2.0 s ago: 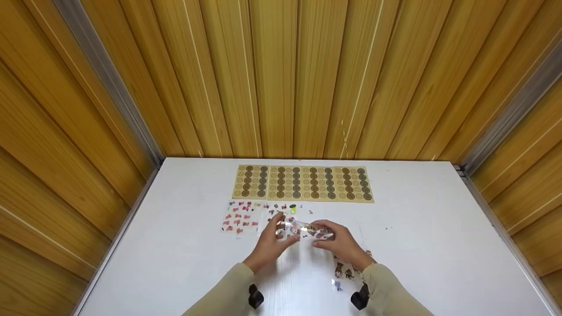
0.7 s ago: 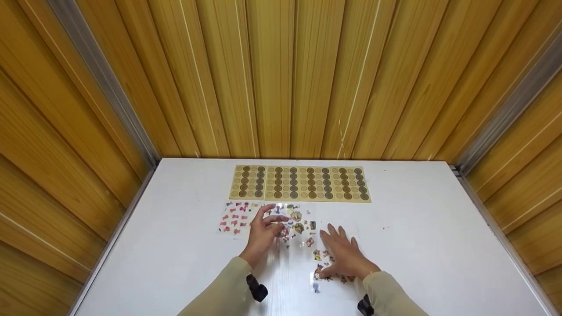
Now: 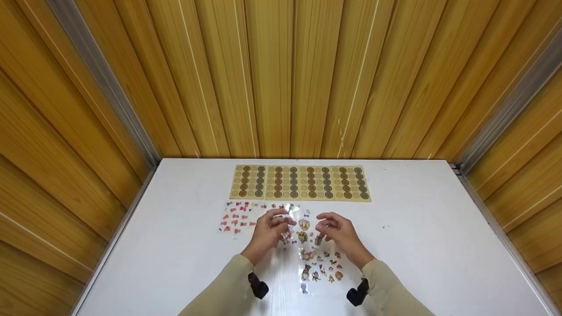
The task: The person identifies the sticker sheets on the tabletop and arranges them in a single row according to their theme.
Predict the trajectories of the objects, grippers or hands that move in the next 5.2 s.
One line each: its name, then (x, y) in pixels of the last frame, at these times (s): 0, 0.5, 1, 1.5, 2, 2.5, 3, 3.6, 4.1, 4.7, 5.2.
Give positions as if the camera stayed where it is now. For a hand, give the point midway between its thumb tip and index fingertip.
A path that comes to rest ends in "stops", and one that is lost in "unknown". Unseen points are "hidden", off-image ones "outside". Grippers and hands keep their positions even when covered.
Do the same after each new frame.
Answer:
clear sticker sheet with assorted item pictures: (301, 228) (311, 223) (311, 219) (319, 222) (317, 224) (325, 216) (316, 221) stops
left hand: (293, 221) (297, 233) (301, 233) (303, 235) (324, 279) (321, 276) (312, 272) (299, 247) stops
right hand: (321, 226) (335, 227) (333, 228) (342, 223) (342, 223) (336, 226) (332, 228) (322, 230) (321, 227) stops

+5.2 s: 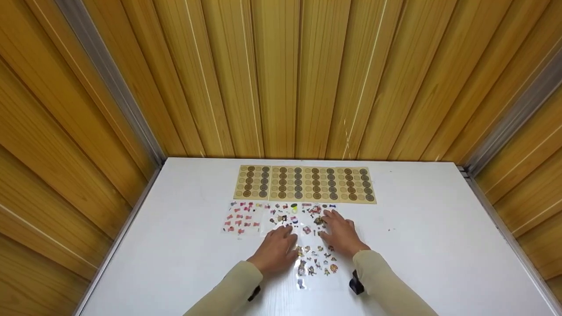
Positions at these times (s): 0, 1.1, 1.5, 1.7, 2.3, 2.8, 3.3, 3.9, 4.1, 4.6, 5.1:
clear sticker sheet with cartoon animal characters: (317, 263) (317, 263) (317, 263) (315, 265) (314, 264) (315, 240) (316, 231) (320, 236) (320, 234) (325, 230) (331, 234)
left hand: (302, 248) (262, 228) (263, 229) (268, 228) (292, 237) (306, 238) (310, 239) (307, 232) (306, 229) (309, 238) (316, 238)
right hand: (325, 227) (328, 233) (321, 263) (321, 274) (321, 266) (323, 246) (324, 235) (334, 231) (338, 228) (343, 226) (354, 227)

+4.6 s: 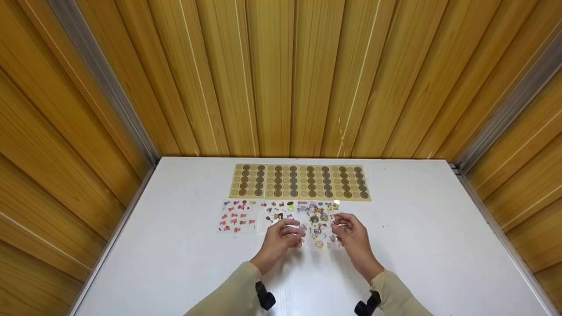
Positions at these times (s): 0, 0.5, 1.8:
clear sticker sheet with cartoon animal characters: (321, 227) (327, 231) (358, 216)
right hand: (338, 223) (349, 224) (381, 215)

